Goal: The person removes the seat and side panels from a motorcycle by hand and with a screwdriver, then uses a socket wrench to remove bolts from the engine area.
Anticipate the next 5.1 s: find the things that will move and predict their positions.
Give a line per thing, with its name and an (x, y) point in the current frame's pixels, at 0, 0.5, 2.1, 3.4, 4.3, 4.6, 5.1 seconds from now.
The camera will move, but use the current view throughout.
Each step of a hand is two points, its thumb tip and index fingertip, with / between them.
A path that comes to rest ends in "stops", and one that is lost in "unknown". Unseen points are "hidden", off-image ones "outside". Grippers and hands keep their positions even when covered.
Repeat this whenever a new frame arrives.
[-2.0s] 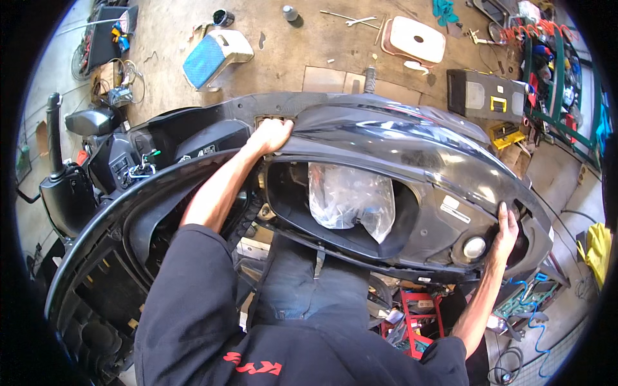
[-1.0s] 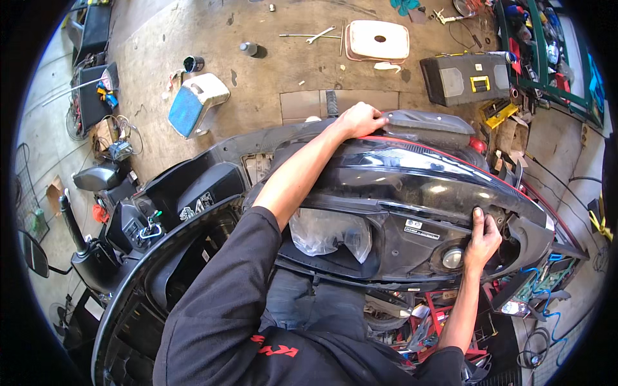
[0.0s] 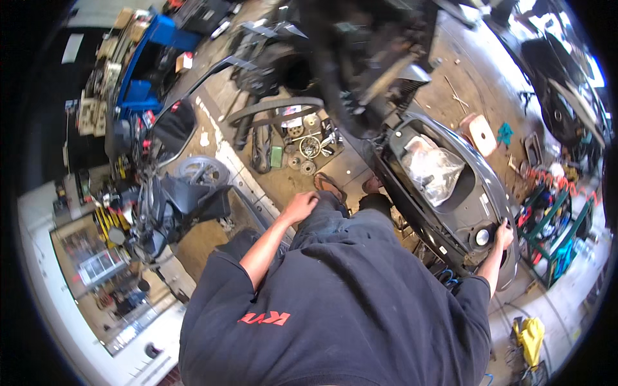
dark-handled screwdriver: hidden hidden hidden (204, 13) outside outside outside
black scooter side panel with red stripe: (486, 174) (456, 180) stops
left hand: (317, 200)/(318, 197) (265, 226)/(266, 225) (279, 214)/(278, 215) (189, 65)/(189, 67) outside outside outside
right hand: (505, 217)/(507, 228) (366, 188)/(369, 184) (263, 172)/(265, 165) outside outside outside outside

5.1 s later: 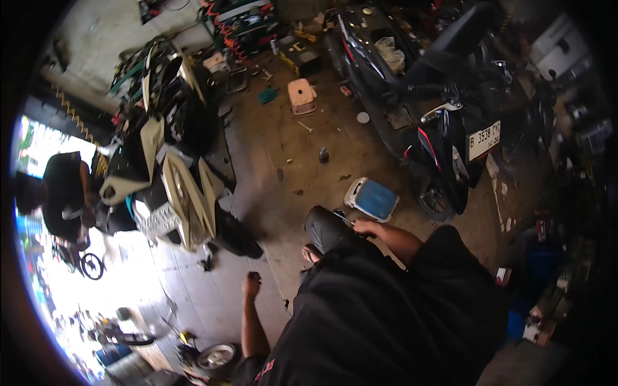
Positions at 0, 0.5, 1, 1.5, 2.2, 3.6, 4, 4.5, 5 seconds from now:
dark-handled screwdriver: (351, 221) (335, 170) (320, 122) (310, 102) (317, 89) (347, 102) (342, 93) (337, 78) (344, 67)
left hand: (260, 271)/(261, 272) (264, 177)/(270, 176) (260, 105)/(264, 112) (272, 56)/(277, 62) (265, 37)/(266, 41) (355, 65)/(362, 74) (362, 62)/(369, 73) (363, 60)/(366, 70) (359, 50)/(362, 57)
right hand: (355, 228)/(360, 233) (330, 190)/(336, 193) (314, 116)/(316, 122) (306, 95)/(308, 102) (314, 89)/(316, 91) (351, 97)/(352, 101) (342, 89)/(344, 94) (337, 74)/(336, 81) (344, 65)/(344, 70)

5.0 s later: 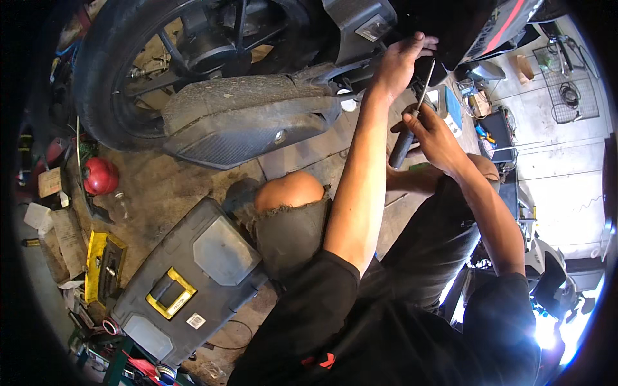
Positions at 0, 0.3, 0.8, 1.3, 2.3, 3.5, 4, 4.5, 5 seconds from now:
dark-handled screwdriver: (415, 116) (411, 93) (424, 76) (425, 86) (424, 127) (420, 146) (454, 130) (472, 130) (455, 136)
left hand: (419, 32)/(435, 42) (434, 55)/(435, 48) (436, 56)/(437, 54) (434, 54)/(436, 51) (447, 67)/(432, 46) (436, 49)/(435, 42) (437, 52)/(432, 46) (430, 62)/(429, 57) (449, 133)/(444, 121)
right hand: (406, 115)/(407, 119) (398, 97)/(398, 98) (399, 95)/(400, 93) (394, 98)/(393, 87) (406, 135)/(402, 129) (420, 142)/(413, 143) (459, 122)/(448, 118) (476, 121)/(466, 110) (454, 121)/(446, 117)

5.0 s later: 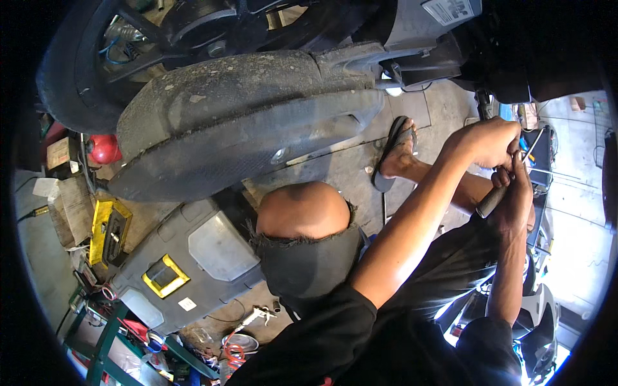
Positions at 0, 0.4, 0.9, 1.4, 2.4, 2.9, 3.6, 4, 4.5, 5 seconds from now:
dark-handled screwdriver: (512, 174) (512, 178) (517, 181) (557, 258) (509, 195) (494, 102) (496, 58) (497, 90) (458, 158) (474, 135)
black scooter side panel with red stripe: hidden hidden hidden hidden hidden (555, 47) (531, 27) (509, 17) (555, 51) (533, 37)
left hand: (507, 169)/(506, 150) (495, 136)/(498, 123) (488, 105)/(488, 74) (479, 93)/(474, 64) (493, 97)/(485, 57) (474, 91)/(459, 55) (475, 89)/(457, 72) (463, 89)/(440, 69) (482, 100)/(474, 77) (488, 96)/(469, 63)
right hand: (517, 156)/(508, 146) (512, 159)/(506, 150) (516, 165)/(513, 157) (565, 244)/(564, 231) (518, 179)/(513, 175) (492, 89)/(489, 91) (493, 59)/(494, 57) (496, 82)/(492, 87) (454, 157)/(452, 146) (473, 145)/(476, 126)

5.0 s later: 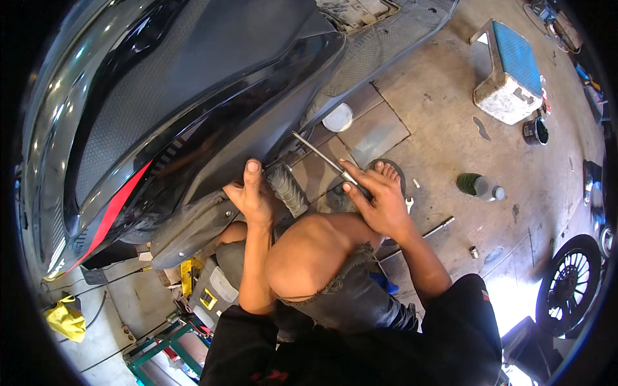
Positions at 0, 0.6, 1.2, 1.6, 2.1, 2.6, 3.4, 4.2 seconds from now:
dark-handled screwdriver: (346, 175) (308, 164) (308, 171) (296, 158) (300, 163) (297, 168) (408, 179) (427, 198)
black scooter side panel with red stripe: (154, 125) (150, 117) (147, 144) (152, 138) (138, 140) (144, 131) (146, 118) (145, 109)
left hand: (256, 161)/(232, 143) (253, 148)/(224, 131) (251, 145)/(236, 125) (247, 144)/(240, 125) (247, 143)/(244, 126) (243, 140)/(243, 126) (249, 142)/(227, 129) (232, 148)/(242, 136)
right hand: (351, 187)/(347, 160) (303, 166)/(304, 152) (303, 170)/(305, 163) (280, 150)/(289, 144) (291, 156)/(303, 154) (289, 164)/(302, 165) (405, 190)/(410, 167) (366, 33)/(357, 29)

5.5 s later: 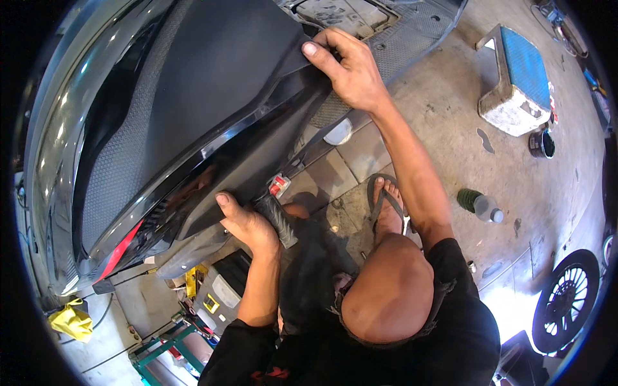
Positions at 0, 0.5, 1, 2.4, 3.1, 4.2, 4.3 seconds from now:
black scooter side panel with red stripe: (159, 154) (158, 154) (178, 135) (166, 143) (165, 146) (267, 75) (292, 59)
left hand: (216, 196)/(231, 173) (220, 200)/(229, 182) (249, 195)/(229, 183) (273, 168)/(248, 157) (265, 174)/(247, 167) (275, 179)/(276, 161) (278, 164)/(290, 150)
right hand: (306, 52)/(319, 49) (299, 43)/(318, 54) (311, 30)/(314, 49) (325, 57)/(329, 41) (337, 32)/(353, 59) (332, 18)/(333, 32) (343, 14)/(346, 28)

